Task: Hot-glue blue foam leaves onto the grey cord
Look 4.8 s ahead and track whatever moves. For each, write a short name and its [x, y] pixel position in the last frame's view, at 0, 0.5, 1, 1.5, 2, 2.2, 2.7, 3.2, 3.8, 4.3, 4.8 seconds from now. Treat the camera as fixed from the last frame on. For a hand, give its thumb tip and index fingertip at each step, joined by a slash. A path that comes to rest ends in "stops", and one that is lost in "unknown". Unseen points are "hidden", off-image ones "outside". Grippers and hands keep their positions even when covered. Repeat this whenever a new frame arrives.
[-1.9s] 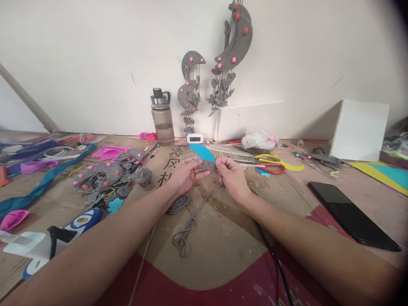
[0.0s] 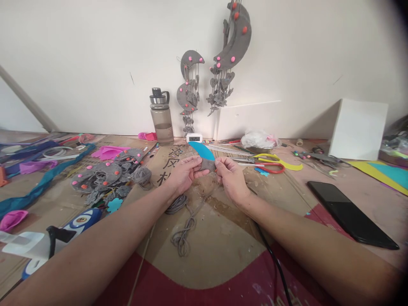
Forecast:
blue foam crescent partly wrapped in grey yarn: [205, 155] [207, 154] [207, 153] [205, 155] [215, 155] [216, 155] [212, 153] [192, 147] [193, 147] [195, 150] [197, 149]
dark blue hot glue gun: hidden hidden hidden hidden hidden hidden hidden [221, 168] [224, 159] [227, 154] [217, 160]
left hand: [203, 159]/[203, 160] [206, 160]/[205, 159] [215, 170]/[207, 165] [212, 169]/[205, 164] [210, 166]/[206, 164] [208, 163]/[205, 164] [203, 157]/[199, 160] [186, 150]/[185, 154] [187, 151]/[184, 154] [190, 153]/[186, 156] [191, 154]/[189, 155]
right hand: [216, 160]/[216, 165] [217, 159]/[217, 164] [217, 160]/[217, 164] [212, 164]/[210, 166] [211, 166]/[206, 165] [211, 166]/[205, 163] [207, 171]/[200, 162] [220, 157]/[219, 161] [225, 167]/[226, 166] [218, 165]/[221, 155] [212, 170]/[211, 158]

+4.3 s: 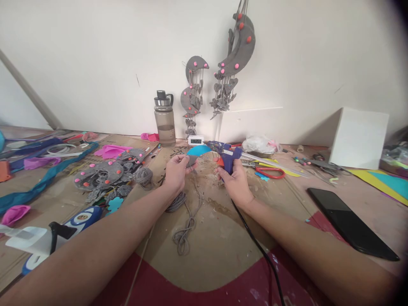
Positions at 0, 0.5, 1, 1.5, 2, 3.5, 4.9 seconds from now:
blue foam crescent partly wrapped in grey yarn: [196, 152] [199, 151] [199, 152] [199, 153] [199, 152] [199, 152] [212, 154]
dark blue hot glue gun: [228, 157] [218, 163] [217, 163] [217, 164] [217, 164] [217, 163] hidden
left hand: [191, 155]/[187, 158] [193, 157]/[190, 157] [194, 157]/[192, 158] [195, 157]/[192, 158] [194, 157]/[192, 159] [194, 156]/[192, 158] [205, 160]/[204, 160]
right hand: [219, 168]/[222, 158] [213, 172]/[212, 161] [212, 174]/[212, 162] [212, 175]/[212, 164] [212, 175]/[212, 164] [212, 174]/[212, 165] [204, 170]/[210, 164]

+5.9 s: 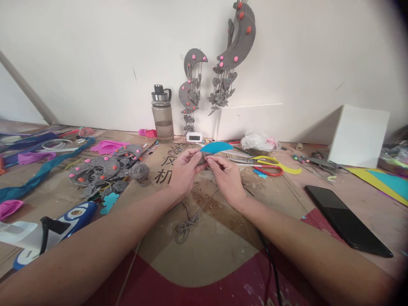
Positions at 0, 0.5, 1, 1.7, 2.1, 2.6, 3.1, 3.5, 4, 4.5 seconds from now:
right hand: [210, 160]/[204, 159] [211, 160]/[209, 162] [216, 157]/[214, 160] [216, 157]/[213, 161] [215, 157]/[214, 163] [217, 157]/[216, 163] [215, 159]/[215, 164] [214, 160]/[215, 164] [214, 160]/[215, 165] [217, 159]/[219, 164]

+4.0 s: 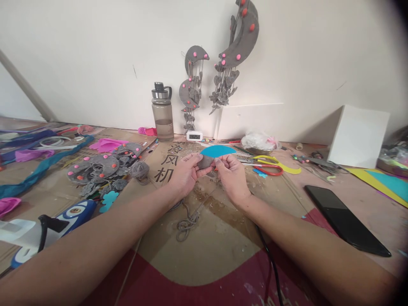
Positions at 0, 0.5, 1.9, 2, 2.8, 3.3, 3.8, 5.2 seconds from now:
blue foam crescent partly wrapped in grey yarn: [214, 153] [216, 153] [196, 151] [196, 151] [199, 150] [200, 151] [200, 151] [164, 136]
loose grey yarn strand: [187, 224] [188, 223] [196, 216] [196, 216] [197, 215] [197, 210] [198, 210] hidden
left hand: [204, 158]/[202, 158] [207, 159]/[200, 160] [206, 158]/[199, 161] [206, 158]/[199, 160] [203, 157]/[197, 159] [204, 158]/[199, 160] [204, 158]/[199, 160] [168, 141]/[164, 146]
right hand: [215, 159]/[216, 164] [218, 158]/[220, 163] [212, 168]/[206, 162] [212, 168]/[207, 162] [213, 166]/[213, 153] [214, 164]/[211, 155] [214, 164]/[212, 158] [226, 226]/[219, 243]

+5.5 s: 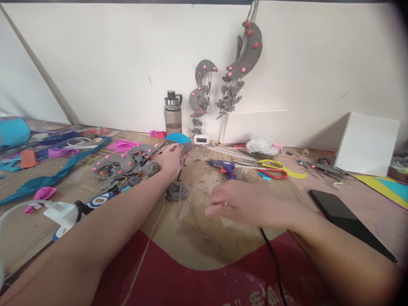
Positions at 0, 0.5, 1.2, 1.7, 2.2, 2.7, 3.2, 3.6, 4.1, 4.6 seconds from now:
blue foam crescent partly wrapped in grey yarn: [180, 140] [182, 142] [185, 144] [185, 144] [194, 146] [196, 147] stops
dark blue hot glue gun: [225, 167] [226, 161] [227, 154] [230, 154] [225, 157] [222, 158] stops

